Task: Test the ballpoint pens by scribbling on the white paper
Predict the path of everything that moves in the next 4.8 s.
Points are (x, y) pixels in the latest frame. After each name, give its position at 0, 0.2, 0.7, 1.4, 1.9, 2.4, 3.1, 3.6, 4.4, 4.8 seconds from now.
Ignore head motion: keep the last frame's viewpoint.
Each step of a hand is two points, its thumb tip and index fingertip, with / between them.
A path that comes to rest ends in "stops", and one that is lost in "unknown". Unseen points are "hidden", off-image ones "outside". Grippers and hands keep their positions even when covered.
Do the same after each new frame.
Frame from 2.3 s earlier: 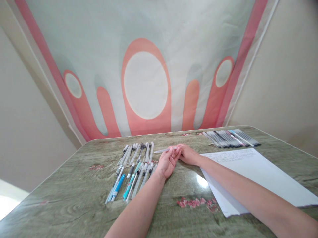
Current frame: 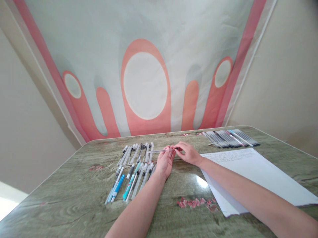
right hand: (177, 150)/(174, 149) (176, 151)/(174, 150) (176, 152)/(173, 151) (176, 151)/(173, 150) (175, 151)/(175, 150) (176, 150)/(176, 151) (176, 147)/(176, 154) stops

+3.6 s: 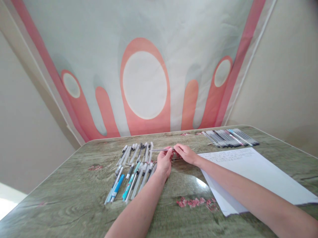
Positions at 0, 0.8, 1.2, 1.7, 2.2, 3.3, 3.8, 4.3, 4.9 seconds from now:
clear ballpoint pen with black grip: (165, 150) (166, 150) (166, 151) (166, 151) (177, 148) (244, 141) (249, 145) stops
white paper sheet with scribbles: (249, 175) (249, 175) (249, 175) (249, 175) (249, 175) (227, 170) stops
left hand: (172, 149)/(170, 148) (173, 150)/(171, 148) (173, 150)/(171, 148) (173, 150)/(171, 148) (181, 153)/(185, 153) (202, 172)/(203, 171) (200, 170)/(202, 170) stops
right hand: (175, 148)/(176, 153) (175, 147)/(176, 154) (175, 147)/(177, 154) (174, 148)/(177, 157) (176, 153)/(170, 146) (239, 136)/(230, 142) (237, 146)/(238, 148) (238, 148)/(240, 151) (238, 149)/(239, 151)

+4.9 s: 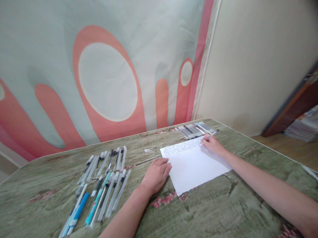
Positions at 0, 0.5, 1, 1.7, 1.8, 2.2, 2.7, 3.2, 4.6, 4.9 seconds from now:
clear ballpoint pen with black grip: (210, 136) (210, 135) (211, 135) (165, 146) (152, 146) (136, 148) (145, 141) (161, 148) (161, 151) (161, 151)
clear pen cap: (147, 151) (147, 151) (147, 151) (147, 151) (147, 151) (133, 149) hidden hidden (146, 153) (147, 152)
left hand: (170, 167)/(173, 167) (170, 167)/(173, 167) (170, 167)/(173, 167) (169, 168)/(171, 167) (167, 167)/(169, 168) (164, 168)/(164, 168) (147, 155)/(147, 153) (149, 155)/(150, 152) stops
right hand: (202, 141)/(203, 142) (203, 140)/(204, 142) (203, 140)/(204, 141) (159, 146)/(157, 144) (148, 148)/(145, 145) (134, 150)/(131, 149) (138, 146)/(137, 143) (152, 152)/(152, 148) (152, 154)/(153, 150) (152, 153)/(154, 149)

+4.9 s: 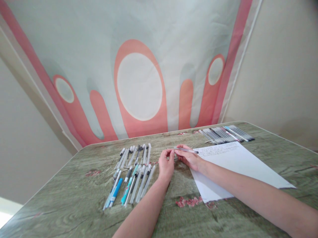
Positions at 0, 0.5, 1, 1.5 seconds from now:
clear ballpoint pen with black grip: (185, 150) (185, 150) (187, 150) (185, 156)

